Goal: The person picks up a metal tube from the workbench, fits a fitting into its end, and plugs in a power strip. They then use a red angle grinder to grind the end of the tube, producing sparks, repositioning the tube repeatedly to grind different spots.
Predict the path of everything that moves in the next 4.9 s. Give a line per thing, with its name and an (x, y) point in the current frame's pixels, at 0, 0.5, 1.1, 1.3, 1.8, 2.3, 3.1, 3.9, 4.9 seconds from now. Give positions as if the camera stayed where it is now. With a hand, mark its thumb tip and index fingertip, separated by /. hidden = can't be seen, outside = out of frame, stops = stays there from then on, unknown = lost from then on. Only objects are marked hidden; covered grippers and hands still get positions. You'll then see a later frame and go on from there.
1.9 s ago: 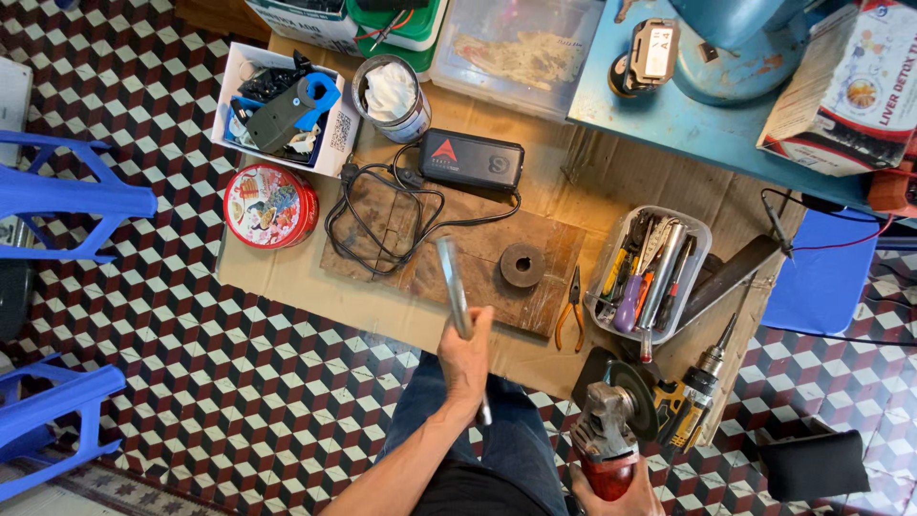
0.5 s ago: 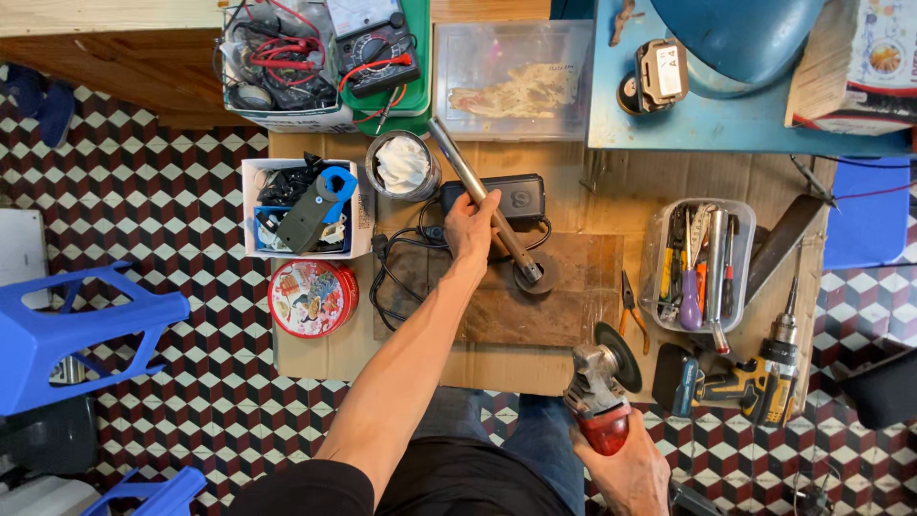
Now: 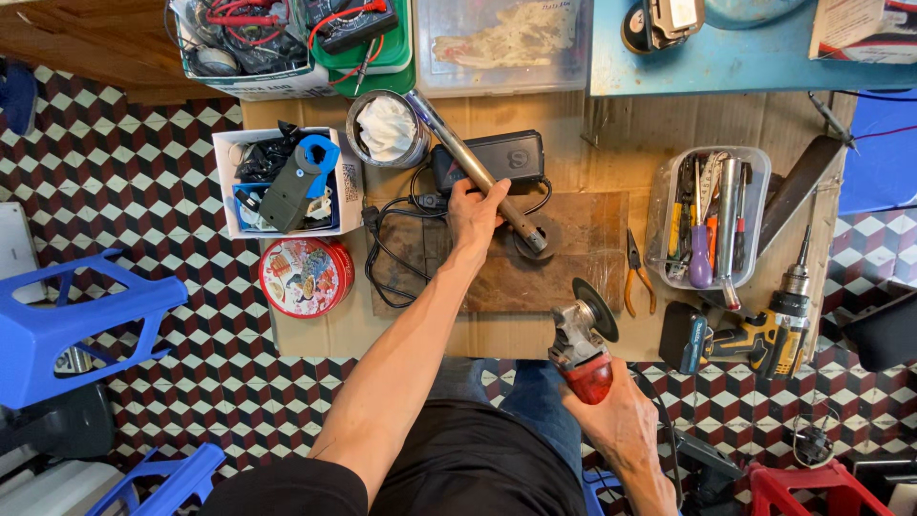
long steel tube: (477, 173) (478, 172) (471, 175) (473, 177) (488, 155) (492, 121) (492, 130) (497, 133) (498, 140)
red angle grinder: (585, 351) (569, 329) (583, 341) (585, 344) (590, 340) (598, 312) (607, 331) (597, 332) (598, 332)
left hand: (507, 181)/(484, 183) (508, 182)/(488, 182) (496, 191)/(484, 184) (499, 191)/(486, 186) (498, 148)/(496, 150) (470, 94)/(483, 112) (510, 121)/(505, 132) (526, 141)/(512, 129) (513, 162)/(519, 114)
right hand: (564, 389)/(602, 364) (553, 370)/(588, 342) (569, 382)/(602, 354) (569, 384)/(602, 356) (566, 380)/(605, 361) (572, 354)/(616, 327) (584, 372)/(622, 349) (578, 376)/(612, 355) (578, 375)/(612, 353)

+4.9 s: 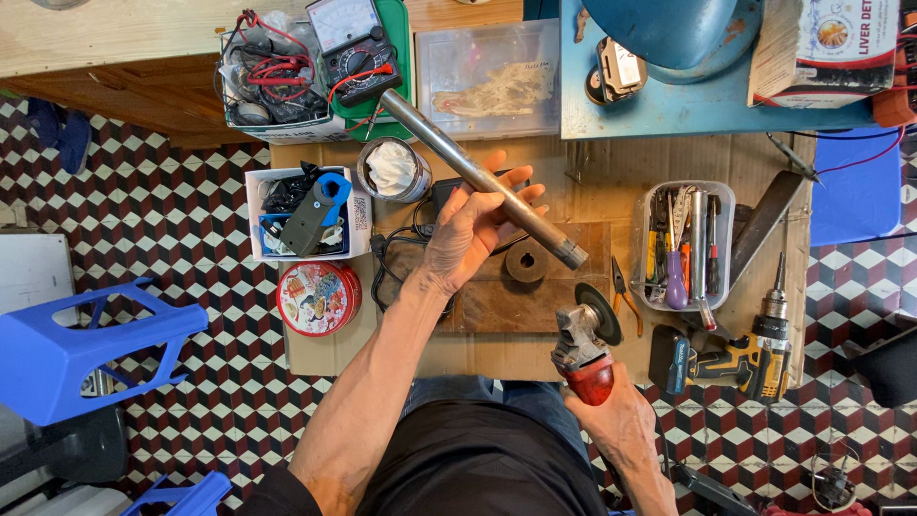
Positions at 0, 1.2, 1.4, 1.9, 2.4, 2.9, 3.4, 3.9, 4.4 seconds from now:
long steel tube: (484, 179) (472, 182) (471, 183) (471, 189) (465, 196) (467, 213) (482, 216) (475, 207) (476, 201)
red angle grinder: (587, 354) (585, 358) (586, 362) (588, 361) (589, 360) (579, 358) (583, 351) (579, 331) (570, 330)
left hand: (496, 197)/(503, 157) (502, 186)/(483, 185) (504, 188)/(481, 185) (506, 187)/(473, 190) (499, 198)/(472, 196) (497, 225)/(472, 217) (507, 225)/(485, 219) (499, 211)/(490, 221) (507, 211)/(494, 219)
right hand: (568, 395)/(601, 375) (567, 398)/(602, 382) (568, 399)/(601, 386) (569, 401)/(602, 384) (569, 400)/(606, 382) (568, 402)/(601, 379) (575, 391)/(604, 365) (576, 372)/(599, 337) (565, 366)/(589, 340)

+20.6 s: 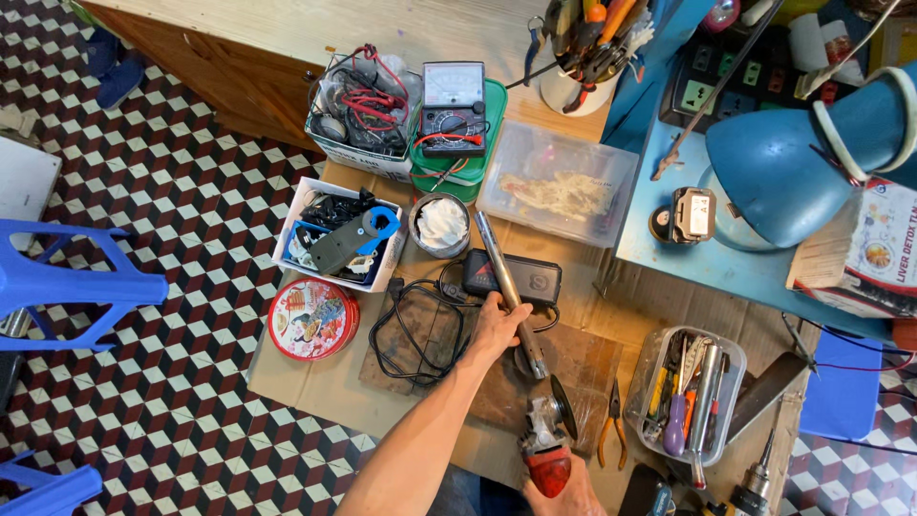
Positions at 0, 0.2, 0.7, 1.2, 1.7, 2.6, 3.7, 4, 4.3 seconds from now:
long steel tube: (510, 295) (509, 295) (511, 309) (560, 316) (566, 340) (593, 379) (452, 323) (476, 311) (569, 334)
red angle grinder: (547, 444) (559, 461) (556, 508) (530, 496) (511, 488) outside outside outside outside
left hand: (532, 304)/(514, 302) (529, 310)/(513, 308) (531, 325)/(515, 322) (561, 339)/(545, 329) (570, 358)/(549, 339) (575, 397)/(567, 376) (449, 349)/(435, 313) (482, 332)/(483, 314) (562, 351)/(564, 329)
right hand: (525, 476)/(563, 445) (537, 500)/(575, 479) outside (490, 506)/outside (472, 498)/outside outside outside outside outside

